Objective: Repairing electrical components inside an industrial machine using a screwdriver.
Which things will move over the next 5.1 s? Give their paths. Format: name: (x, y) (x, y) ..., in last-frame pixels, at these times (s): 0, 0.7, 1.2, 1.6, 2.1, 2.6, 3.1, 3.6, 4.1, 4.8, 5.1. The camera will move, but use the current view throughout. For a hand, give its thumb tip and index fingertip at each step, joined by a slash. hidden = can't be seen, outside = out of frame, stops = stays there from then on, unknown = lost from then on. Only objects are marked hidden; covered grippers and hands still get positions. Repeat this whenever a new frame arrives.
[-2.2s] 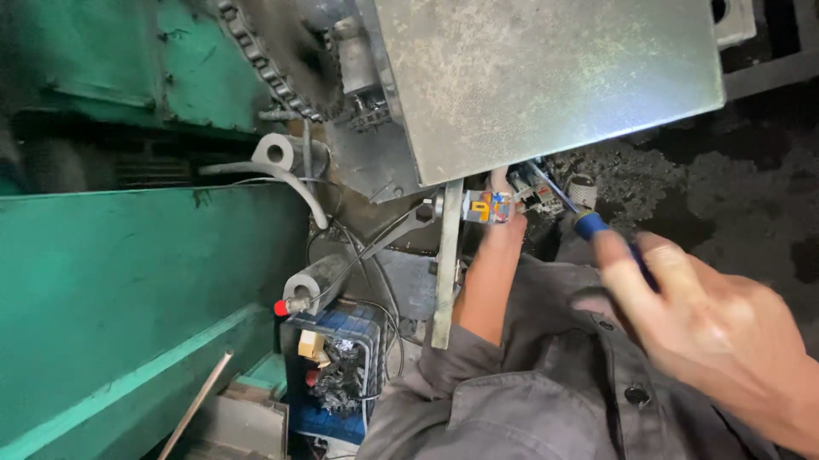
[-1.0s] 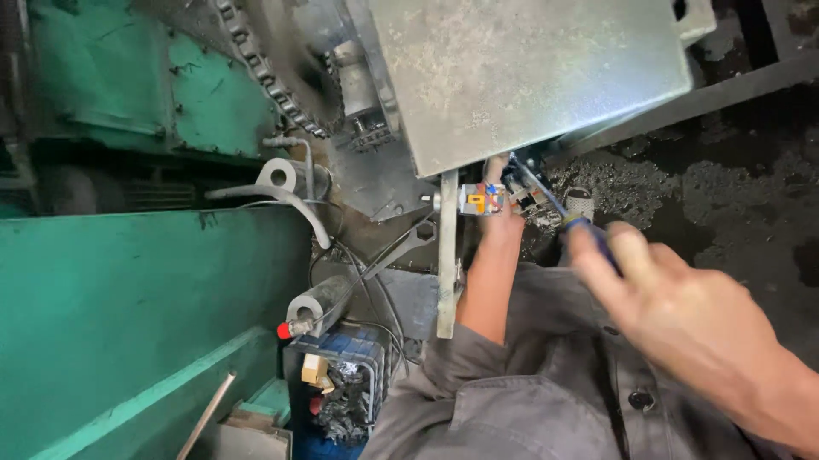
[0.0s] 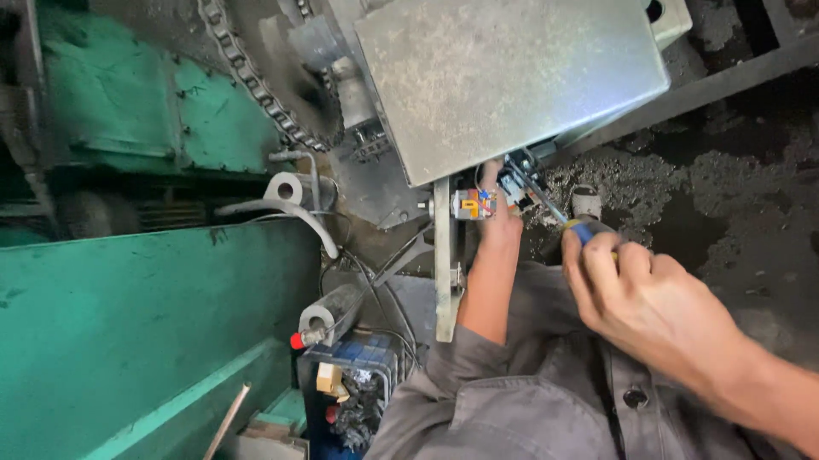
blue and yellow screwdriver: (566, 221) (570, 211) (570, 205) (566, 215) (565, 218) (566, 223) (565, 237) (577, 242) (598, 248) (593, 293) (586, 290)
black and white electrical contactor: (520, 181) (520, 177) (519, 171) (517, 176) (514, 175) (514, 178) (510, 183) (524, 184) (534, 187) (546, 169) (567, 185)
left hand: (496, 161)/(498, 153) (493, 156)/(495, 150) (492, 153)/(497, 151) (492, 154)/(494, 150) (489, 157)/(491, 156) (492, 158)/(496, 152) (486, 160)/(487, 156) (490, 165)/(486, 157) (510, 162)/(493, 148) (507, 178)/(493, 169) (504, 198)/(498, 191)
right hand: (616, 283)/(582, 235) (617, 271)/(592, 220) (611, 275)/(573, 215) (607, 260)/(576, 216) (601, 275)/(558, 225) (598, 286)/(561, 222) (578, 293)/(566, 238) (596, 302)/(579, 240) (612, 311)/(593, 253) (615, 342)/(620, 296) (600, 336)/(612, 296)

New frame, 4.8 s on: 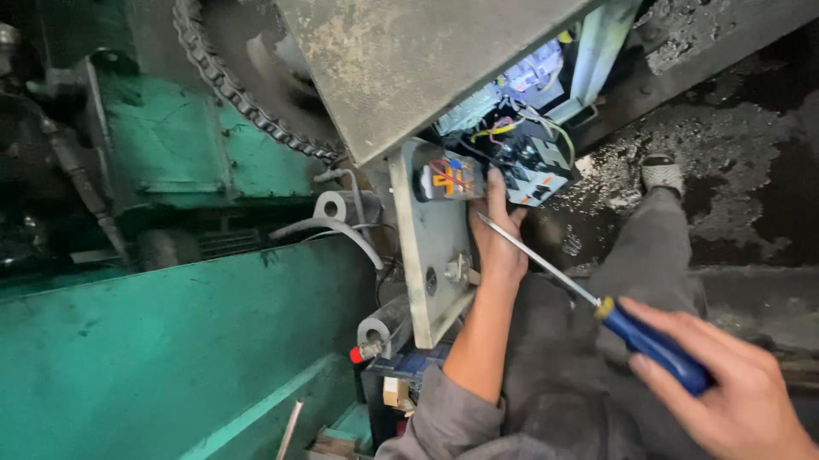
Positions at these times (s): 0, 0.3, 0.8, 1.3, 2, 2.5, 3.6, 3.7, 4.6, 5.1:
blue and yellow screwdriver: (601, 305) (608, 300) (592, 227) (569, 218) (558, 204) (559, 204) (561, 211) (565, 211) (539, 231) (532, 224)
black and white electrical contactor: (531, 164) (547, 181) stops
left hand: (492, 180)/(488, 171) (496, 201)/(499, 193) (518, 233)/(505, 207) (517, 240)/(506, 211) (524, 243)/(513, 217) (522, 240)/(511, 215) (524, 238)/(514, 213) (524, 238)/(513, 212) (516, 228)/(512, 204) (504, 226)/(515, 218)
right hand: (634, 367)/(634, 308) (629, 357)/(642, 307) (606, 280)/(621, 229) (586, 264)/(600, 220) (568, 248)/(581, 203) (573, 249)/(582, 208) (566, 255)/(583, 218) (572, 258)/(586, 221) (552, 271)/(562, 237) (547, 262)/(554, 229)

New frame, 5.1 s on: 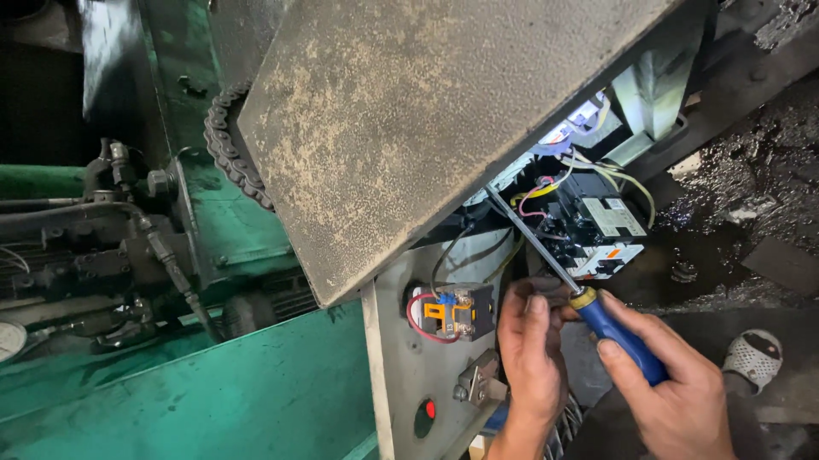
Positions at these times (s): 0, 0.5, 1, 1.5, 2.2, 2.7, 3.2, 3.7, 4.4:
blue and yellow screwdriver: (578, 291) (576, 304) (579, 302) (613, 321) (618, 300) (594, 305) (606, 307) (565, 321) (580, 307)
left hand: (534, 302)/(549, 288) (540, 307)/(562, 285) (583, 303)/(564, 290) (580, 338)/(564, 306) (557, 325)/(572, 288) (562, 275)/(575, 259) (599, 317)/(603, 285) (565, 309)/(591, 286) (567, 311)/(585, 303)
right hand: (603, 347)/(611, 298) (589, 351)/(574, 303) (597, 350)/(600, 302) (628, 400)/(647, 320) (678, 375)/(664, 331) (679, 370)/(666, 320) (677, 367)/(680, 329) (672, 442)/(664, 348) (631, 409)/(624, 365)

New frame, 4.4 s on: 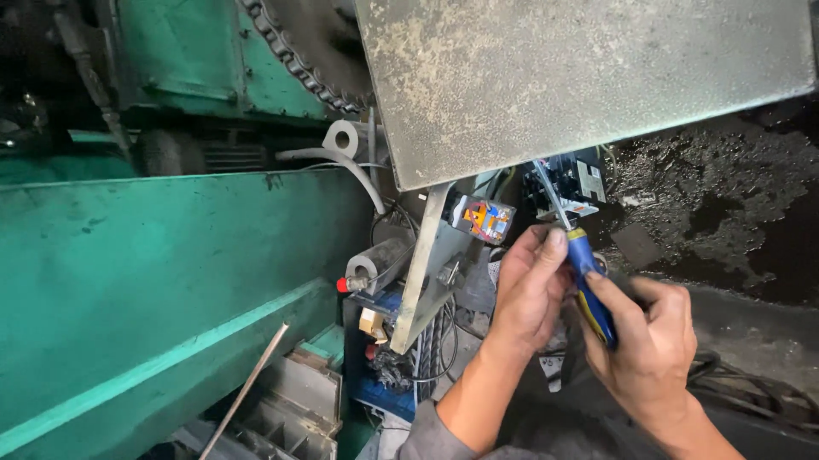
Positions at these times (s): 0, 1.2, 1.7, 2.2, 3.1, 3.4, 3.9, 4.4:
blue and yellow screwdriver: (573, 233) (548, 249) (540, 304) (574, 267) (572, 278) (567, 273) (578, 270) (617, 263)
black and white electrical contactor: (571, 184) hidden hidden (543, 216) (559, 219) (555, 218) (560, 217) (601, 188)
left hand: (557, 234)/(568, 232) (534, 256)/(551, 240) (564, 301)/(560, 309) (529, 232)/(577, 235) (515, 223)/(569, 232) (521, 223)/(573, 226) (523, 212)/(578, 221) (541, 220)/(612, 210)
right hand: (580, 306)/(597, 275) (555, 182)/(555, 170) (519, 139)/(513, 121) (514, 148)/(511, 132) (502, 163)/(513, 155) (516, 142)/(523, 138) (496, 150)/(508, 150) (508, 168)/(507, 191)

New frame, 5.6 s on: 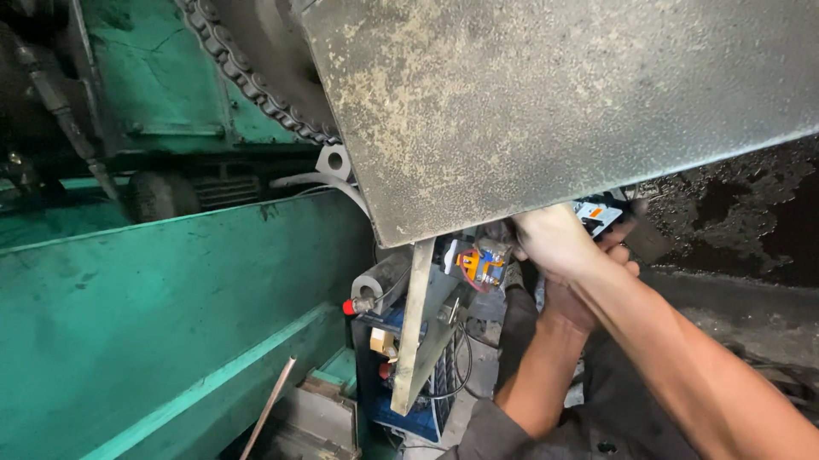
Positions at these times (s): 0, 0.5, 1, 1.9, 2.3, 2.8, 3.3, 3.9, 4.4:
blue and yellow screwdriver: (620, 293) (600, 301) (589, 300) (570, 308) (593, 312) (595, 296) (586, 298) (571, 288) (593, 281)
black and white electrical contactor: (596, 215) hidden hidden hidden hidden (578, 213) (572, 217) (569, 214) (588, 201)
left hand: (560, 229)/(633, 225) (537, 232)/(589, 238) (531, 225)/(581, 248) (521, 230)/(571, 252) (537, 220)/(577, 230) (557, 233)/(584, 216) (544, 230)/(583, 207) (527, 223)/(594, 215) (542, 229)/(593, 227)
right hand: (514, 225)/(497, 215) (507, 188)/(501, 169) (482, 179)/(484, 161) (478, 170)/(478, 148) (497, 194)/(494, 175) (496, 165)/(497, 164) (480, 151)/(494, 140) (617, 286)/(635, 259) (603, 331)/(627, 276)

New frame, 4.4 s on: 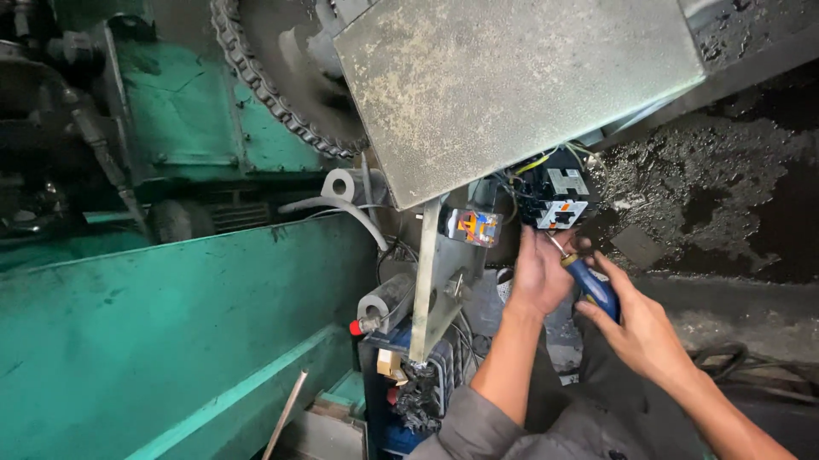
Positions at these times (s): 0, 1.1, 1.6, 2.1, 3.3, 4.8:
blue and yellow screwdriver: (569, 259) (567, 238) (557, 225) (564, 224) (563, 238) (535, 211)
left hand: (524, 221)/(569, 216) (543, 249)/(534, 226) (540, 244)/(541, 224) (565, 251)/(535, 210) (544, 207)/(544, 203) (524, 204)/(537, 181)
right hand: (581, 304)/(599, 253) (584, 279)/(588, 248) (574, 263)/(575, 236) (575, 260)/(580, 229) (569, 282)/(588, 245) (541, 256)/(545, 222)

